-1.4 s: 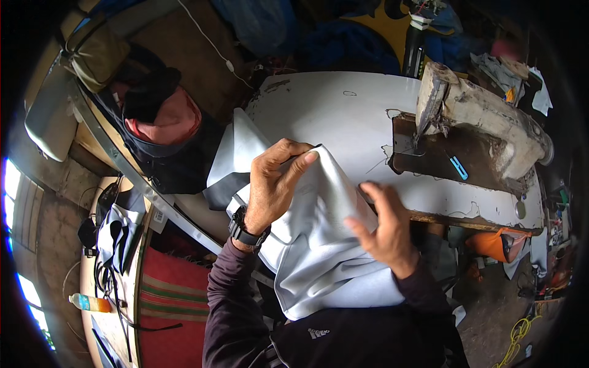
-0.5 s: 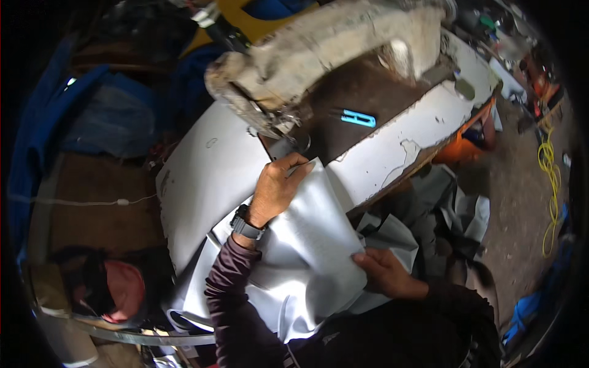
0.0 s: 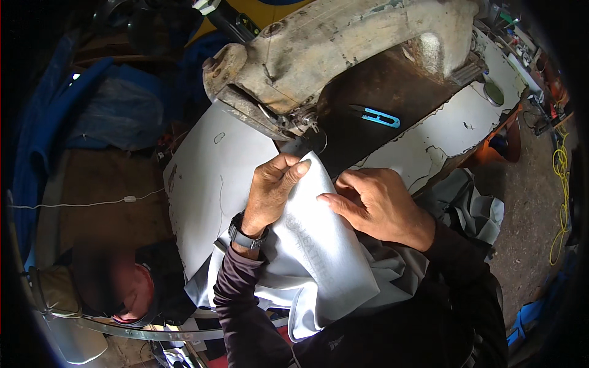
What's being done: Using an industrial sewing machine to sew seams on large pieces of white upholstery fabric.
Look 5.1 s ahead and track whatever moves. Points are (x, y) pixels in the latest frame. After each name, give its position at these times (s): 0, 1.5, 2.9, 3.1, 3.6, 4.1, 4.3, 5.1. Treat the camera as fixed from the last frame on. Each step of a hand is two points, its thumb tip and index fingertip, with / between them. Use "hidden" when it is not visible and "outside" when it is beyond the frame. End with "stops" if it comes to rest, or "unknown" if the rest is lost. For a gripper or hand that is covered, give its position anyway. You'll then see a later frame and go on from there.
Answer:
large white upholstery fabric: (308, 253) (304, 254) (304, 240) (304, 241) (306, 241) (306, 240) (305, 240) (301, 262)
left hand: (306, 166)/(308, 170) (316, 169)/(302, 165) (305, 161)/(301, 149) (300, 168)/(306, 149) (299, 171)/(307, 147) (298, 172)/(307, 147) (296, 171)/(306, 146) (287, 160)/(278, 132)
right hand: (332, 196)/(351, 195) (351, 190)/(333, 170) (346, 168)/(330, 151) (346, 168)/(330, 151) (345, 169)/(332, 155) (349, 168)/(332, 156) (347, 168)/(330, 154) (350, 149)/(327, 140)

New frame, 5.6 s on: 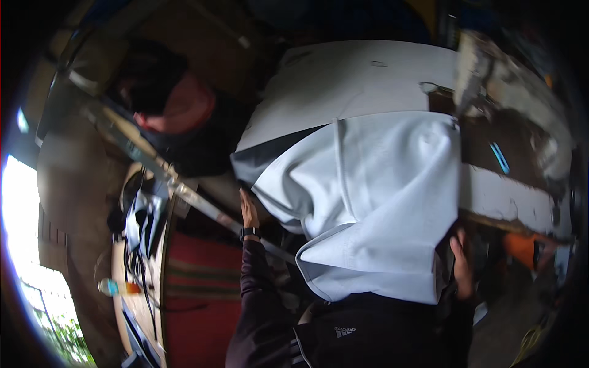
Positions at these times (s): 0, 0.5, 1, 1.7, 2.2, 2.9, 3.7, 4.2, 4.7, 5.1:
large white upholstery fabric: (359, 198) (366, 195) (336, 164) (362, 180) (396, 191) (391, 193) (375, 189) (376, 183) (378, 171) (377, 162)
left hand: (242, 190)/(245, 188) (264, 214)/(261, 207) (232, 101)/(227, 87) (266, 48)/(261, 34) (440, 144)/(452, 131) (442, 153)/(449, 135) (432, 169)/(443, 159) (432, 168)/(445, 160) (432, 146)/(444, 138) (434, 131)/(445, 124)
right hand: (452, 239)/(454, 227) (418, 253)/(418, 234) (413, 258)/(400, 265) (414, 235)/(395, 230) (414, 233)/(402, 239) (406, 234)/(405, 249) (448, 209)/(447, 195) (450, 206)/(450, 192) (455, 183)/(455, 169) (457, 167)/(456, 155)

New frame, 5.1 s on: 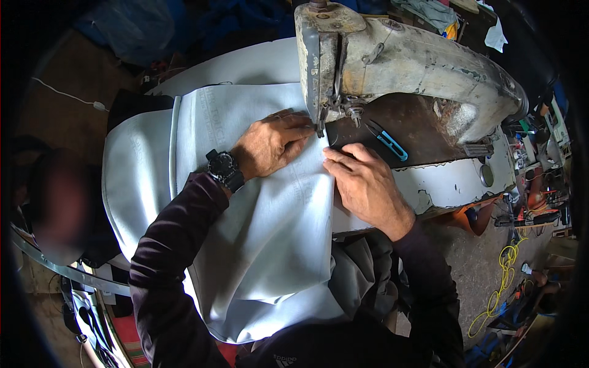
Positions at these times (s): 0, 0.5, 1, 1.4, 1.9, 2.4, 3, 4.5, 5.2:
large white upholstery fabric: (239, 207) (246, 224) (240, 247) (243, 229) (250, 233) (241, 212) (241, 221) (230, 209) (235, 201)
left hand: (300, 142)/(312, 129) (300, 124)/(305, 114) (273, 210)/(284, 191) (303, 274)/(333, 273) (318, 276)/(330, 286) (308, 277)/(326, 288) (298, 274)/(311, 286) (185, 154)/(198, 139) (186, 150)/(200, 137)
right hand: (337, 178)/(333, 164) (336, 162)/(330, 151) (302, 280)/(321, 257) (292, 304)/(292, 295) (346, 247)/(331, 258) (289, 275)/(286, 267) (330, 166)/(320, 152) (339, 250)/(335, 238) (342, 241)/(338, 234)

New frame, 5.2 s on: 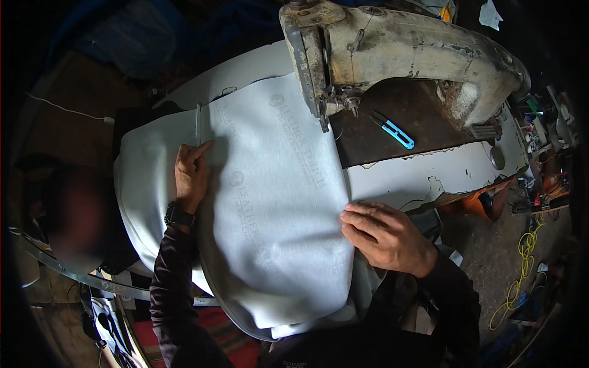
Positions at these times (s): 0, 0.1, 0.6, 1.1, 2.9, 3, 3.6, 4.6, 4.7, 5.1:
large white upholstery fabric: (247, 202) (247, 202) (247, 193) (245, 182) (242, 182) (241, 182) (245, 229) (255, 235) (253, 233) (268, 232)
left hand: (197, 157)/(210, 143) (197, 155)/(210, 142) (199, 145)/(209, 132) (198, 132)/(207, 121) (150, 158)/(138, 153) (148, 160)/(138, 154) (180, 199)/(171, 178) (185, 217)/(182, 198) (188, 218)/(186, 203) (249, 185)/(252, 164)
right hand: (354, 235)/(349, 228) (354, 233)/(348, 225) (354, 213)/(348, 208) (350, 189)/(344, 183) (349, 237)/(354, 226) (344, 247)/(349, 233) (309, 302)/(306, 301) (317, 296)/(343, 279) (313, 292)/(341, 278) (333, 282)/(344, 289)

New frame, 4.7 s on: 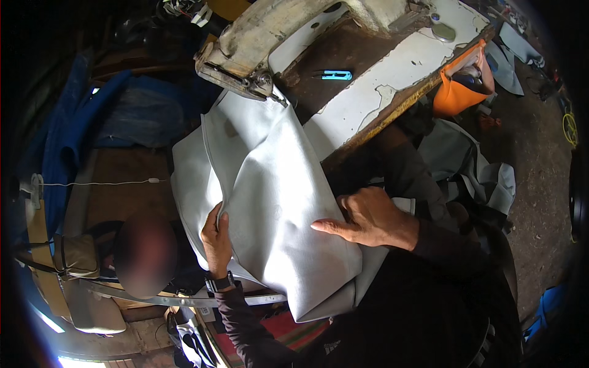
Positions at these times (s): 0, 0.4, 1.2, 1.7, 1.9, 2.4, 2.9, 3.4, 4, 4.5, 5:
large white upholstery fabric: (267, 202) (267, 192) (260, 182) (258, 186) (263, 184) (262, 180) (260, 177) (249, 187) (253, 185) (257, 180) (266, 177)
left hand: (224, 214)/(221, 205) (242, 166)/(240, 152) (317, 182)/(323, 163) (221, 180)/(204, 179) (219, 187)/(210, 188) (215, 185)/(213, 184) (211, 177)/(210, 175) (198, 176)/(196, 177) (188, 220)/(186, 224) (211, 205)/(203, 205) (205, 208)/(196, 207)
right hand: (321, 231)/(354, 216) (336, 217)/(359, 225) (347, 199)/(344, 189) (339, 172)/(326, 163) (342, 170)/(329, 164) (342, 169)/(328, 159) (333, 154)/(317, 145) (328, 137)/(315, 134) (328, 139)/(314, 134) (329, 144)/(314, 136) (330, 149)/(316, 141)

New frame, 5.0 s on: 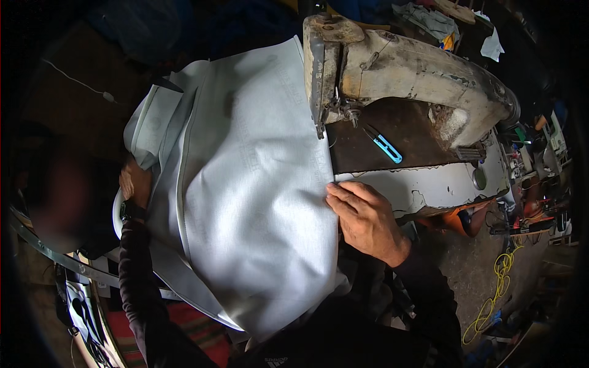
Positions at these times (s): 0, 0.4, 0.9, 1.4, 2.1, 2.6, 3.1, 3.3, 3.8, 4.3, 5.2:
large white upholstery fabric: (239, 184) (239, 183) (236, 177) (233, 176) (226, 210) (265, 265) (230, 227) (228, 216) (233, 213) (266, 227) (241, 217)
left hand: (143, 166)/(134, 159) (142, 161)/(133, 150) (147, 147)/(139, 137) (156, 125)/(145, 114) (220, 269)/(211, 239) (234, 242)/(228, 218) (175, 187)/(169, 157) (181, 185)/(188, 164) (170, 180)/(168, 158) (306, 164)/(312, 142) (261, 144)/(261, 125)
right hand: (339, 212)/(333, 197) (337, 205)/(332, 190) (335, 181)/(331, 172) (332, 162)/(327, 153) (303, 295)/(302, 288) (316, 345)/(304, 341) (270, 279)/(252, 271) (298, 270)/(279, 255) (291, 258)/(284, 252) (307, 253)/(301, 260) (306, 246)/(284, 242)

